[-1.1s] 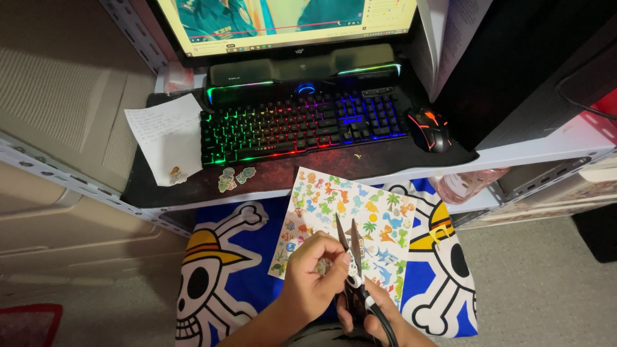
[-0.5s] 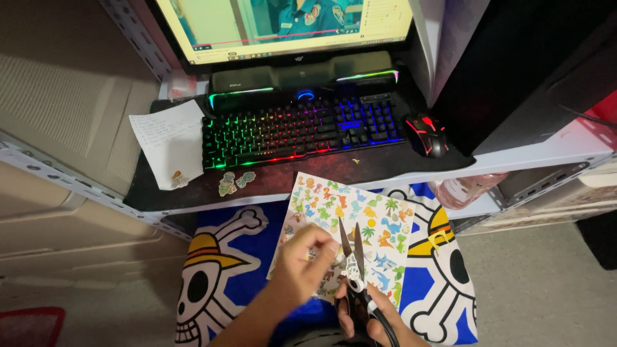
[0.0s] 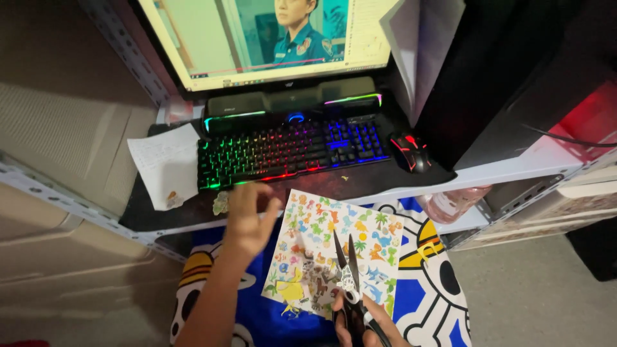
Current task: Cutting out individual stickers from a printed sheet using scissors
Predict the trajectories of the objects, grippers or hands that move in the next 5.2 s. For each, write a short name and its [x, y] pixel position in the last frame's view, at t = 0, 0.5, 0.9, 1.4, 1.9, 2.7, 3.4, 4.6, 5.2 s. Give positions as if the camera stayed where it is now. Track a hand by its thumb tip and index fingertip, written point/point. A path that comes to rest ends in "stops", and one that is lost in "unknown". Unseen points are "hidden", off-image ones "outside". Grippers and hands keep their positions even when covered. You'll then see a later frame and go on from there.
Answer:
left hand: [277, 205]/[271, 192] [342, 272]/[340, 268] [345, 274]/[342, 273] stops
right hand: [373, 329]/[330, 304] [361, 329]/[329, 297] [362, 329]/[330, 284] [366, 332]/[333, 283] [365, 327]/[336, 280] [370, 326]/[331, 285] [368, 323]/[333, 282] [376, 327]/[335, 303] [383, 324]/[336, 303]

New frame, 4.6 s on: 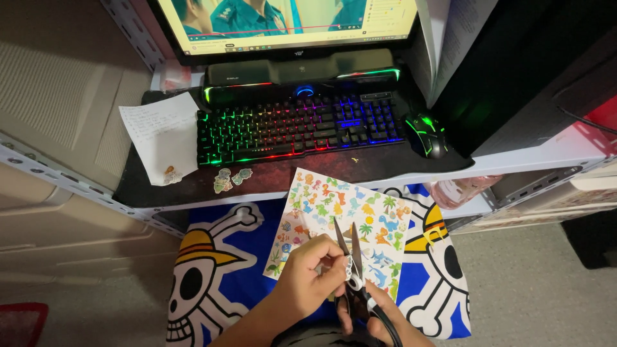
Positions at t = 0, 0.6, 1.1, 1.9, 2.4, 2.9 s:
right hand: [378, 322]/[335, 297] [386, 320]/[336, 298] [388, 319]/[337, 300] [369, 312]/[338, 298] [371, 316]/[337, 304] [375, 324]/[337, 304]

